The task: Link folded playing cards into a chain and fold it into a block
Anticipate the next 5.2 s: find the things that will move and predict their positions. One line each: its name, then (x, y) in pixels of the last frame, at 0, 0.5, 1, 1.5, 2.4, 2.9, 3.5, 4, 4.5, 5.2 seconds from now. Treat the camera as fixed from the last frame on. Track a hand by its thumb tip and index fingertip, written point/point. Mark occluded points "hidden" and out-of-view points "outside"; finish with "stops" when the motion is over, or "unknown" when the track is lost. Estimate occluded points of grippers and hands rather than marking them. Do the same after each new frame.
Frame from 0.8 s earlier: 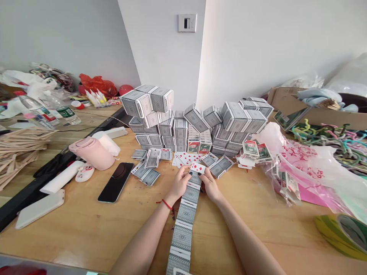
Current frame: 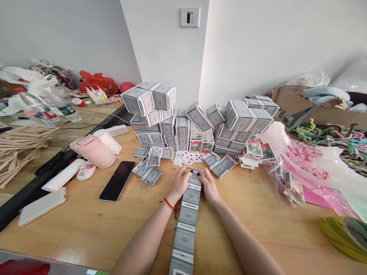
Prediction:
chain of folded playing cards: (188, 218) (187, 220) (187, 220) (183, 220) (181, 197) (181, 185) (182, 186) (179, 199) (177, 197) (179, 199)
left hand: (191, 173)/(193, 172) (188, 173)/(191, 175) (197, 176)/(195, 174) (193, 174)/(194, 179) (193, 183)/(199, 175) (188, 173)/(192, 172) (184, 173)/(190, 165) (187, 184)/(195, 167) (170, 164)/(171, 163) (171, 168)/(170, 164)
right hand: (198, 175)/(199, 176) (203, 172)/(197, 173) (200, 176)/(197, 178) (198, 177)/(198, 180) (227, 170)/(225, 172) (216, 174)/(220, 169) (207, 181)/(207, 168) (204, 180)/(205, 168) (207, 195)/(195, 190) (208, 199)/(201, 183)

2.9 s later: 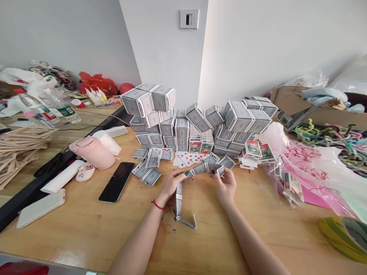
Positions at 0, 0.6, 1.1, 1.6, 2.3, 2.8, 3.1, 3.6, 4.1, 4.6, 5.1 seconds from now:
chain of folded playing cards: (180, 186) (182, 187) (179, 200) (176, 198) (179, 200) (188, 198) (190, 201) (198, 213) (195, 215) (195, 217) (188, 250)
left hand: (187, 174)/(191, 173) (183, 174)/(189, 166) (187, 185)/(195, 168) (169, 165)/(171, 164) (171, 168)/(170, 165) (174, 175)/(178, 161) (177, 173)/(183, 168) (185, 179)/(193, 173) (188, 178)/(195, 176) (188, 179)/(196, 179) (181, 169)/(188, 178)
right hand: (215, 174)/(220, 170) (207, 182)/(206, 169) (204, 180)/(204, 169) (207, 196)/(194, 191) (207, 199)/(201, 184) (207, 184)/(204, 172) (210, 176)/(207, 173) (216, 173)/(205, 175) (210, 177)/(202, 176) (208, 179)/(201, 179) (207, 176)/(201, 176)

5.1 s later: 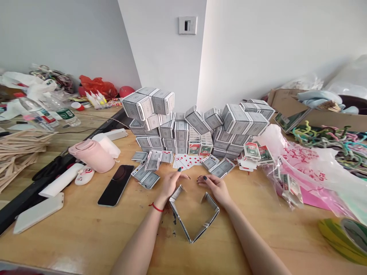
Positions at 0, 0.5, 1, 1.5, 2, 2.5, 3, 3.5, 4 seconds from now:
red diamond playing card: (192, 160) (187, 161) (189, 164) (193, 163) (190, 166) (194, 169) (196, 170) stops
red diamond playing card: hidden hidden hidden (200, 167) (206, 173) (204, 170) (203, 174) (203, 168) (206, 171)
left hand: (180, 172)/(188, 180) (190, 173)/(187, 163) (188, 169)/(188, 162) (190, 168)/(189, 165) (182, 172)/(183, 171) (186, 173)/(187, 169) (190, 176)/(192, 169) (193, 176)/(192, 180) (191, 173)/(188, 181)
right hand: (206, 178)/(200, 179) (194, 171)/(191, 159) (193, 172)/(190, 165) (196, 174)/(197, 166) (209, 172)/(209, 179) (203, 177)/(205, 174) (204, 174)/(204, 178) stops

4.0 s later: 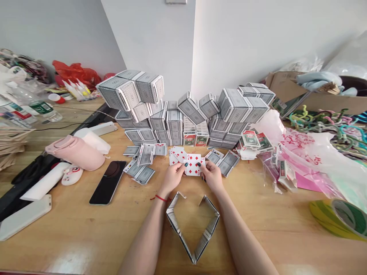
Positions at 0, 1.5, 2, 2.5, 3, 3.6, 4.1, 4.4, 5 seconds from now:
left hand: (186, 166)/(184, 175) (187, 167)/(189, 167) (187, 167)/(189, 168) (184, 168)/(188, 166) (187, 170)/(190, 167) (187, 170)/(190, 166) (188, 172)/(193, 167) stops
right hand: (200, 164)/(201, 168) (197, 167)/(198, 169) (196, 167)/(196, 169) (197, 168)/(197, 170) (198, 167)/(198, 169) (198, 168)/(199, 170) (197, 169)/(197, 172) (197, 170)/(198, 175) (196, 171)/(194, 172)

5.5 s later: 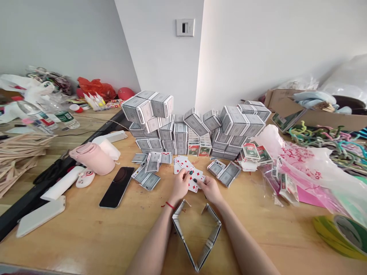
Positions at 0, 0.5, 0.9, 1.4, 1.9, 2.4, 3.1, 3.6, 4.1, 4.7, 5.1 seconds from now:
left hand: (190, 174)/(188, 180) (189, 171)/(185, 182) (186, 170)/(185, 179) (188, 173)/(188, 180) (189, 173)/(189, 181) (189, 173)/(189, 180) (193, 177)/(192, 183) (195, 179)/(194, 183) (197, 180)/(197, 182) (189, 175)/(191, 181) (190, 174)/(189, 182)
right hand: (196, 181)/(197, 184) (198, 180)/(197, 185) (200, 181)/(195, 179) (198, 183)/(193, 181) (199, 181)/(194, 181) (199, 180)/(194, 181) (199, 180)/(200, 188) (200, 178)/(200, 185) (203, 176)/(201, 185) (198, 180)/(197, 185) (202, 176)/(198, 179)

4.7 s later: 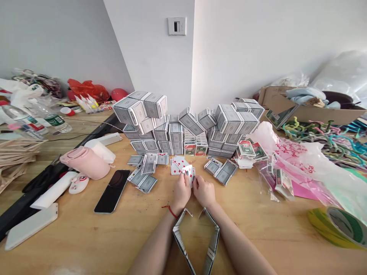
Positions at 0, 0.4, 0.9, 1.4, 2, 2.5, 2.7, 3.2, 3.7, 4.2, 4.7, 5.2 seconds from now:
red diamond playing card: (189, 174) (191, 177) (193, 179) (190, 183) (194, 175) (195, 177) (194, 176) (195, 176) (194, 177) (191, 181) stops
left hand: (186, 175)/(188, 181) (187, 174)/(186, 182) (192, 177)/(190, 184) (193, 176)/(193, 172) (189, 170)/(191, 167) (188, 172)/(190, 169) (188, 171)/(189, 170) (189, 172)/(190, 168) (188, 173)/(190, 169) (186, 173)/(188, 173) (189, 175)/(188, 169) (192, 174)/(193, 173)
right hand: (195, 180)/(194, 184) (199, 176)/(195, 178) (196, 178)/(199, 182) (193, 181)/(194, 183) (198, 177)/(199, 173) (200, 174)/(201, 174) (199, 174)/(200, 174) (200, 173)/(201, 172) (199, 174)/(199, 171) (197, 175)/(196, 176) (197, 174)/(197, 174) (195, 179)/(193, 179)

